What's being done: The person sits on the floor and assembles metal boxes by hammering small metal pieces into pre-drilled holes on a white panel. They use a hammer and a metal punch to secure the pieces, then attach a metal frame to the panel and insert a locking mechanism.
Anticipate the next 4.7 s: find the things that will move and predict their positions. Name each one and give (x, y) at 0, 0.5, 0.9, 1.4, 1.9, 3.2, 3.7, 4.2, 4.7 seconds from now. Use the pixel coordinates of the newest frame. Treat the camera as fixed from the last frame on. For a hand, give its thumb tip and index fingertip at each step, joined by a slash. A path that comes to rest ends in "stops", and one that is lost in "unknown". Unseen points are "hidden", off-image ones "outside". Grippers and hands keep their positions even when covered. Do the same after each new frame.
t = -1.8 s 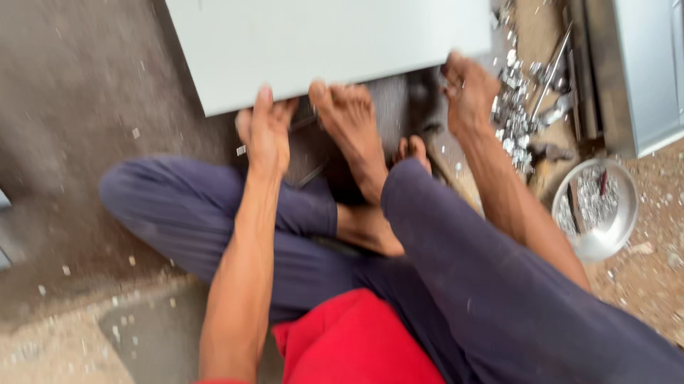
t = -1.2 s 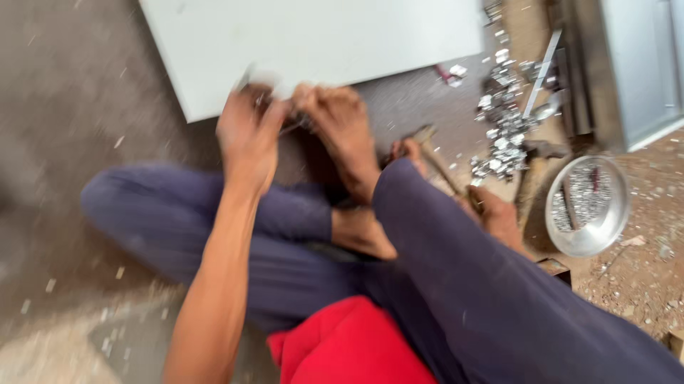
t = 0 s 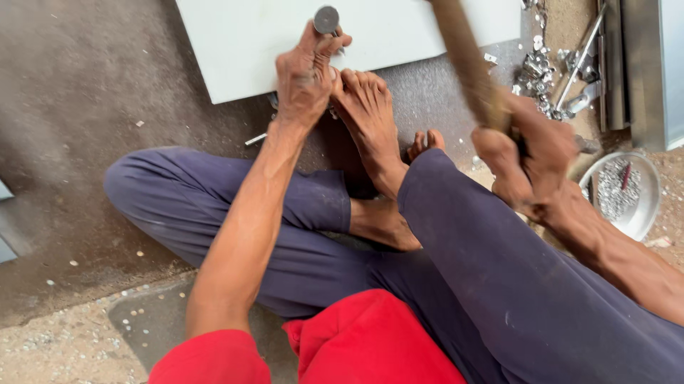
white metal box panel: (337, 32) (337, 32) (337, 32) (337, 32) (337, 32) (337, 32) (337, 32) (337, 32) (339, 16)
wooden-handled ball-peen hammer: (470, 64) (468, 75) (441, 86) (485, 73) (448, 70) (521, 70) (516, 86) (515, 99) (546, 16)
round-headed metal punch: (326, 32) (354, 31) (357, 39) (321, 13) outside outside (391, 22) (394, 30) (168, 50)
left hand: (336, 46)/(337, 28) (353, 38)/(353, 13) (359, 48)/(357, 19) (340, 32)/(346, 24) (322, 20)/(326, 9) (392, 13)/outside (389, 34)/(395, 13) (395, 34)/(395, 26) (181, 52)/(162, 34)
right hand: (492, 132)/(482, 115) (490, 142)/(486, 113) (478, 133)/(473, 128) (491, 144)/(487, 117) (461, 128)/(461, 108) (507, 124)/(496, 112) (520, 148)/(513, 131) (500, 147)/(492, 136) (503, 41)/(533, 35)

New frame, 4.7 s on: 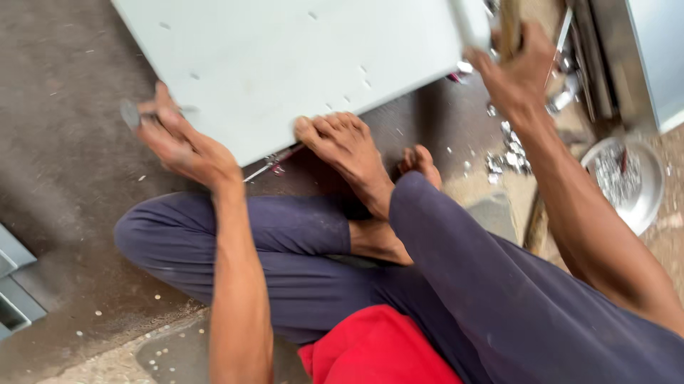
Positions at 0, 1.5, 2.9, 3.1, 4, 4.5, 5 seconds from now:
white metal box panel: (305, 59) (309, 43) (300, 46) (256, 18) stops
wooden-handled ball-peen hammer: (510, 21) (388, 30) (427, 138) stops
round-headed metal punch: (152, 114) outside (294, 123) stops
small shiny metal latch bracket: hidden hidden hidden (260, 134) (268, 129) (273, 126) (301, 111)
left hand: (164, 114)/(145, 98) (295, 4)/outside (248, 142)/(266, 141) (273, 149)/(249, 123) (273, 171)/(273, 148) (273, 145)/(270, 132) (312, 136)/(305, 115)
right hand: (473, 49)/(501, 39) (415, 94)/(416, 90) (439, 108)/(438, 87) (459, 87)/(459, 61) (481, 25)/(480, 28) (356, 110)/(354, 107) (321, 127)/(318, 117)

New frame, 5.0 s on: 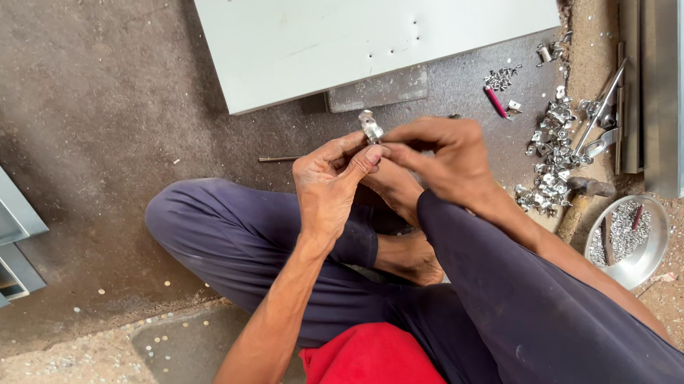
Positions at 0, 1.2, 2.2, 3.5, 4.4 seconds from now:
white metal box panel: (358, 37) (358, 37) (358, 37) outside outside
gray metal anvil block: (377, 90) (377, 90) (377, 90) hidden (386, 64)
small shiny metal latch bracket: (370, 126) (385, 138) (382, 50) hidden hidden
left hand: (376, 153)/(370, 130) (382, 160)/(378, 145) (365, 50)/(370, 41) (368, 61)/(377, 64) (332, 42)/(335, 46)
right hand: (388, 146)/(386, 135) (416, 132)/(412, 125) (400, 43)/(401, 33) (376, 35)/(372, 45) (408, 39)/(418, 25)

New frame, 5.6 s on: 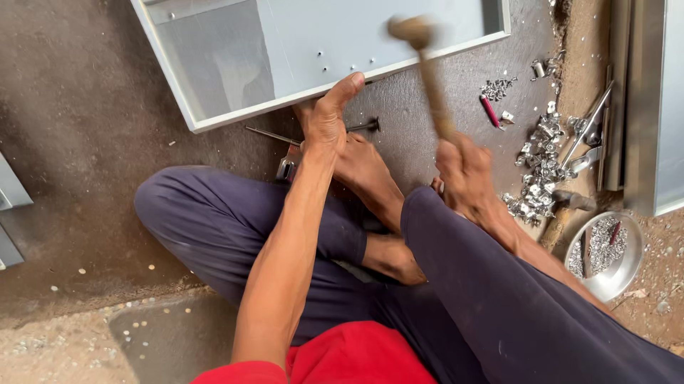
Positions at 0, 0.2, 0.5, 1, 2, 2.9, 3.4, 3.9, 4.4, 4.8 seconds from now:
white metal box panel: (321, 37) (313, 32) (317, 43) (315, 12) (344, 22) outside stops
wooden-handled ball-peen hammer: (433, 91) (454, 86) (608, 141) (458, 80) (475, 77) (494, 146) (457, 140) stops
small shiny metal latch bracket: (507, 117) (507, 117) (507, 117) (507, 117) (507, 117) (507, 117) (490, 112) (468, 107) (442, 102) (438, 108)
left hand: (358, 84)/(331, 59) (357, 85)/(325, 57) (355, 85)/(325, 60) (350, 84)/(331, 63) (365, 74)/(342, 54) (420, 94)/(417, 100) (487, 119)/(496, 109) (437, 128)/(435, 111) (435, 115)/(436, 111) (432, 120)/(433, 117)
right hand: (441, 144)/(444, 161) (450, 141)/(444, 150) (375, 163)/(371, 149) (445, 123)/(446, 147) (458, 139)/(463, 157) (476, 189)/(486, 191) (521, 116)/(519, 108) (543, 87)/(543, 84) (452, 118)/(454, 111) (444, 133)/(446, 121)

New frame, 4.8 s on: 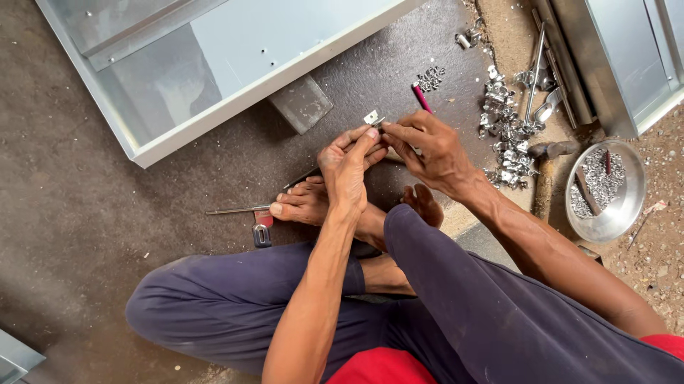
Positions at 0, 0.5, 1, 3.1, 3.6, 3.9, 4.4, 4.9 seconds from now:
white metal box panel: (203, 48) (203, 48) (203, 48) hidden (262, 35) (272, 8) (284, 68) (299, 68)
wooden-handled ball-peen hammer: (393, 156) (393, 156) (393, 156) (393, 156) (393, 156) (393, 156) (393, 156) (421, 182)
small shiny metal latch bracket: (374, 119) (372, 135) (367, 154) outside hidden hidden hidden hidden
left hand: (373, 132)/(375, 127) (361, 140)/(363, 134) (361, 156)/(364, 148) unknown
right hand: (391, 139)/(388, 127) (403, 127)/(397, 119) (378, 155)/(373, 140) outside (319, 84)/(322, 87) (320, 60)/(323, 59) (389, 104)/(401, 87) (461, 191)/(457, 179)

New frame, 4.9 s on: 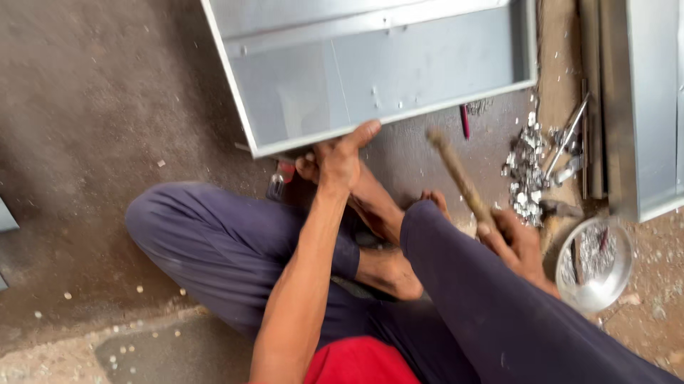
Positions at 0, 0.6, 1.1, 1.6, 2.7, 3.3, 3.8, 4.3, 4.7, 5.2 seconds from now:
white metal box panel: (374, 53) (375, 68) (381, 57) (368, 11) (393, 34) (390, 36) (396, 41) (387, 69) (388, 36) outside
wooden-handled ball-peen hammer: (462, 181) (574, 118) (450, 137) hidden (450, 172) (458, 173) (423, 106) (610, 193) (463, 149) (446, 129)
left hand: (374, 129)/(356, 111) (372, 129)/(350, 104) (372, 116)/(360, 100) (366, 26)/(370, 28) (262, 29)/(248, 25) (301, 68)/(280, 50) (303, 67)/(276, 49) (302, 71)/(276, 59) (295, 66)/(254, 48) (358, 8)/outside
right hand: (478, 217)/(476, 207) (466, 191)/(459, 196) (460, 186)/(465, 197) (359, 87)/(368, 63) (390, 91)/(387, 68) (472, 209)/(475, 201) (395, 137)/(390, 131) (362, 125)/(361, 114) (387, 130)/(394, 127) (427, 166)/(428, 148)

